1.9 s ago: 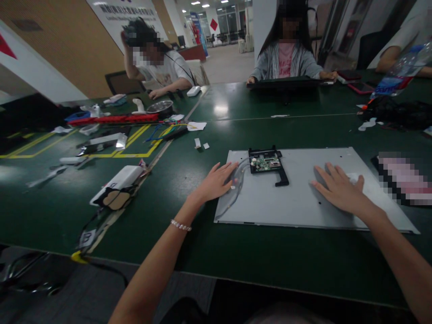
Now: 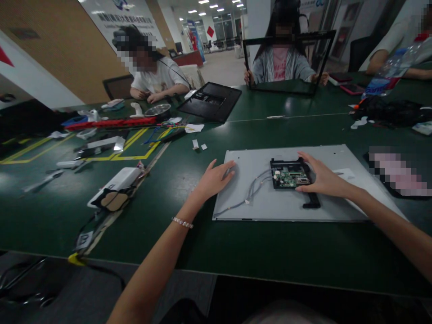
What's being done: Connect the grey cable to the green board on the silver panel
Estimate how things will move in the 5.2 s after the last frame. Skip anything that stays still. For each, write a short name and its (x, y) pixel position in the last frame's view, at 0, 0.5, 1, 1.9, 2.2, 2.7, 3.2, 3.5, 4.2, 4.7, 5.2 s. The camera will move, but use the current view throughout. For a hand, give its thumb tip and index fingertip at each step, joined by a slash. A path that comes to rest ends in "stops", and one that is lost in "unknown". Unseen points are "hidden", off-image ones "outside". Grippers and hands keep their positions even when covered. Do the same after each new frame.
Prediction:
green circuit board in black bracket: (290, 176) (283, 176) (280, 176) stops
small white tape piece: (204, 147) (204, 147) (204, 147) (204, 147) (204, 147) (204, 147) (221, 148) (233, 149) (268, 152) (276, 154) (285, 157)
left hand: (233, 173)/(236, 163) (234, 171)/(232, 168) (232, 170)/(229, 172) (266, 191)/(265, 153) (264, 194)/(264, 155) (265, 195)/(266, 155) (208, 151)/(209, 147) (204, 148)/(204, 151) (265, 156)/(268, 158) (279, 164)/(279, 167) (280, 163)/(282, 165)
right hand: (299, 188)/(299, 153) (290, 188)/(291, 153) (287, 189)/(288, 156) (285, 188)/(286, 156) (284, 188)/(285, 157) (285, 188)/(286, 159) (286, 187)/(286, 160) (286, 187)/(286, 159) (287, 186)/(288, 155) stops

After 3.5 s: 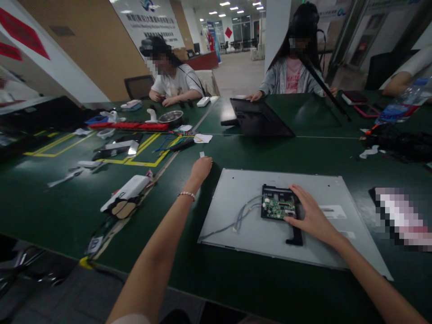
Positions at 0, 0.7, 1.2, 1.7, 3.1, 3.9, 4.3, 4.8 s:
green circuit board in black bracket: (279, 204) (281, 205) (283, 205) (282, 205) (278, 205) (277, 213) stops
small white tape piece: (237, 168) (273, 178) (281, 182) (289, 185) (282, 193) stops
long white tape strip: (202, 155) (202, 155) (202, 155) (202, 155) (212, 143) (245, 207) (248, 210) (249, 211)
left hand: (211, 163)/(211, 165) (270, 182)/(273, 182) (282, 190)/(283, 192) (283, 189)/(286, 190) (209, 151)/(216, 146) (252, 231)/(258, 225) (249, 236)/(259, 231) (236, 227)/(241, 214)
right hand: (287, 216)/(290, 188) (288, 216)/(292, 185) (288, 215)/(292, 184) (288, 216)/(293, 185) (289, 217)/(294, 186) (276, 224)/(265, 208) (258, 226)/(250, 225) (257, 220)/(250, 222)

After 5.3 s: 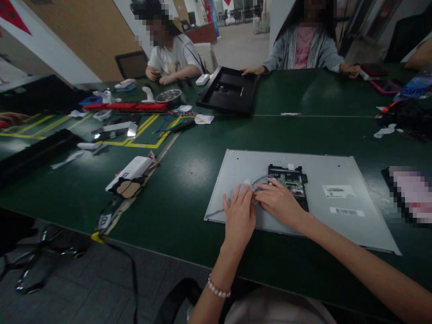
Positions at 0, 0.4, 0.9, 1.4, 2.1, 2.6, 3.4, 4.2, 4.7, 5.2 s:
silver panel: (295, 194) (295, 194) (295, 194) (295, 194) (295, 194) (295, 194) (278, 192) (259, 188) (241, 183) (227, 174)
long white tape strip: (250, 186) (250, 188) (256, 196) (258, 201) (184, 182) stops
left hand: (250, 204)/(257, 193) (251, 201)/(257, 193) (253, 194)/(255, 192) (252, 193)/(254, 189) (242, 182)/(242, 173) (236, 184)/(232, 173) (233, 181)/(222, 169) (249, 186)/(247, 176) (255, 191)/(255, 180) (256, 193)/(258, 184)
right hand: (260, 200)/(256, 204) (260, 223)/(253, 205) (259, 237)/(256, 207) (261, 231)/(256, 212) (311, 195)/(305, 177) unknown

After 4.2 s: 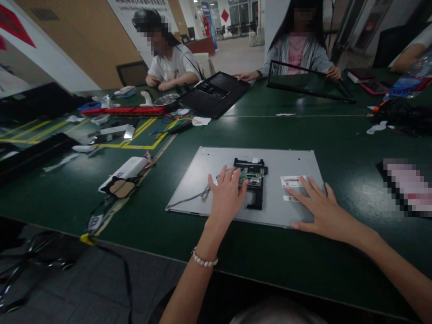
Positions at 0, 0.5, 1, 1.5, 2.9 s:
silver panel: (255, 184) (237, 180) (222, 172) (216, 169) (215, 170)
green circuit board in black bracket: (248, 176) (248, 176) (248, 176) (248, 176) (201, 150)
left hand: (244, 182)/(243, 172) (251, 186)/(251, 175) (251, 188)/(253, 179) (249, 188)/(253, 181) (211, 154)/(210, 146)

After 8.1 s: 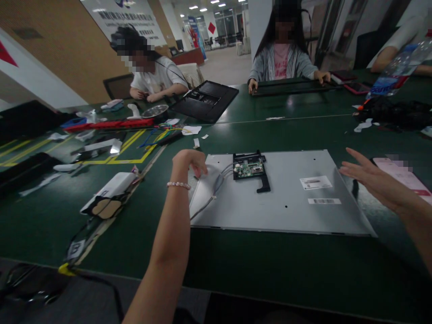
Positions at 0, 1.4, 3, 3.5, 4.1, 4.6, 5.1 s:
silver panel: (272, 189) (288, 188) (296, 187) stops
green circuit board in black bracket: (249, 167) (249, 167) (249, 167) (249, 167) (269, 163) (278, 170) (283, 173)
left hand: (205, 176)/(202, 173) (215, 172)/(221, 170) (220, 172)/(225, 162) (220, 171)/(223, 161) (257, 181)/(257, 144) (264, 184)/(270, 150) (271, 190)/(274, 153)
right hand: (348, 164)/(348, 151) (350, 173)/(361, 152) (358, 172)/(368, 153) unknown

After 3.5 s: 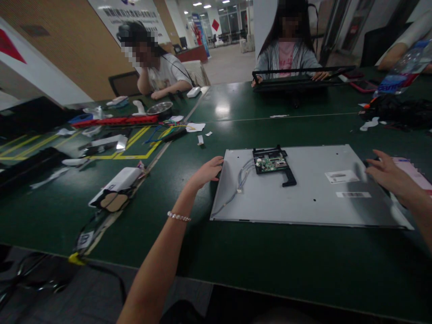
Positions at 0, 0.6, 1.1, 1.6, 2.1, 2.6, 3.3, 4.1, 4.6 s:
green circuit board in black bracket: (271, 162) (273, 161) (283, 166) (288, 169) stops
small white tape piece: (209, 133) (209, 133) (209, 133) (209, 133) (209, 133) (209, 133) (209, 135) (209, 136) (214, 155)
left hand: (223, 168)/(225, 157) (259, 177)/(260, 141) (266, 180)/(272, 147) (273, 187)/(276, 150) (273, 186)/(276, 151) (273, 186)/(276, 153) (218, 142)/(218, 133) (215, 141)/(213, 138) (216, 162)/(214, 155)

